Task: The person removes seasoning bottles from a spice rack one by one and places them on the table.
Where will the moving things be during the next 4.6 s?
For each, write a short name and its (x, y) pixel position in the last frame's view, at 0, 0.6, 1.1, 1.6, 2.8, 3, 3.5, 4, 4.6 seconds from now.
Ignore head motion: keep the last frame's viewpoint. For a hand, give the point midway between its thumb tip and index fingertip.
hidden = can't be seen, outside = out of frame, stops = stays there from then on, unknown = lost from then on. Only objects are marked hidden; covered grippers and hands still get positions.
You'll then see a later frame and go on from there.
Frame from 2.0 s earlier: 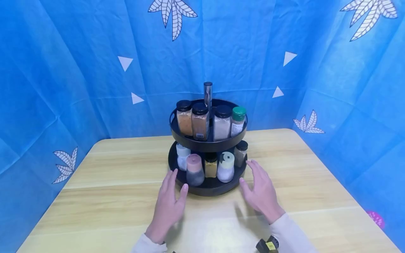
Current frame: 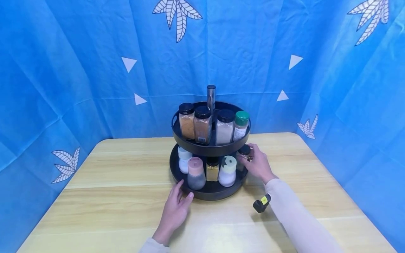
black-capped jar of grey-brown spice: (243, 157) (243, 156) (243, 155) (243, 154) (245, 150) (245, 150) (246, 149) (249, 148) (255, 148)
right hand: (241, 152) (240, 152) (241, 150) (241, 148) (243, 144) (243, 143) (245, 143) (248, 142) (254, 141)

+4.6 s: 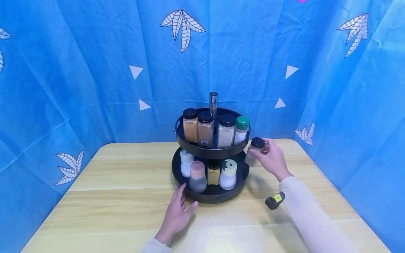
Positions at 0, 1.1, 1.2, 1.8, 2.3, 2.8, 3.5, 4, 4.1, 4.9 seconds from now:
black-capped jar of grey-brown spice: (254, 152) (261, 154) (261, 154) (261, 158) (262, 159) (262, 162) (260, 167) stops
right hand: (254, 146) (260, 147) (260, 148) (262, 152) (262, 154) (262, 157) (261, 161) stops

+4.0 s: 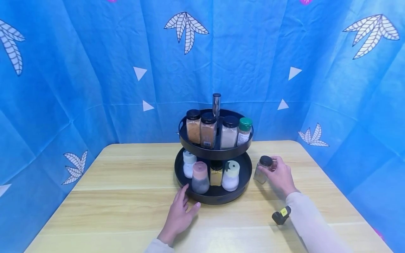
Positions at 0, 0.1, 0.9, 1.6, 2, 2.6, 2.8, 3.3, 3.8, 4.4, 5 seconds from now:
right hand: (262, 163) (262, 163) (263, 163) (263, 151) (250, 155) (231, 169) (229, 171) (228, 171) (228, 172) (229, 170) (231, 168)

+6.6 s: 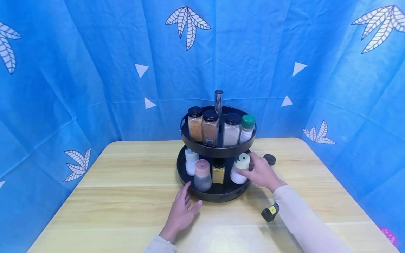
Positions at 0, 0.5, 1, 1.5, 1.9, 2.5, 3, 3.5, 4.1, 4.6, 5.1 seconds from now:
white shaker with pale green cap: (240, 169) (243, 168) (243, 167) (244, 165) (246, 165) (249, 163) (252, 163) (255, 163) (259, 165) (262, 167) (265, 169)
right hand: (238, 165) (240, 164) (241, 162) (243, 160) (244, 159) (248, 158) (251, 158) (253, 158) (258, 160) (260, 161) (264, 163)

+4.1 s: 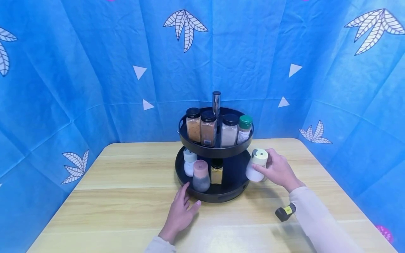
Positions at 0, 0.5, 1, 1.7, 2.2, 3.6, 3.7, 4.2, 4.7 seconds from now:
white shaker with pale green cap: (257, 165) (259, 167) (262, 168) (263, 170) (263, 174) (261, 179) stops
right hand: (255, 160) (257, 161) (261, 163) (262, 167) (262, 170) (260, 175) (260, 175) (260, 175) (261, 169)

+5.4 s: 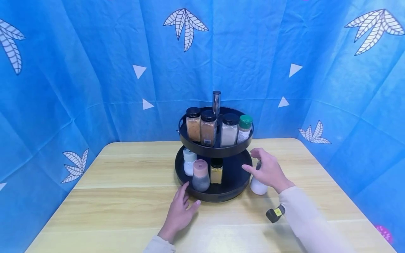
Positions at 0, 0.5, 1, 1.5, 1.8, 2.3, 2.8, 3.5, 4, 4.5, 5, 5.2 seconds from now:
right hand: (245, 160) (229, 163) (219, 168) (214, 166) (214, 166) (214, 166) (214, 166) (214, 167) (215, 166) (217, 166) (219, 166) (220, 165)

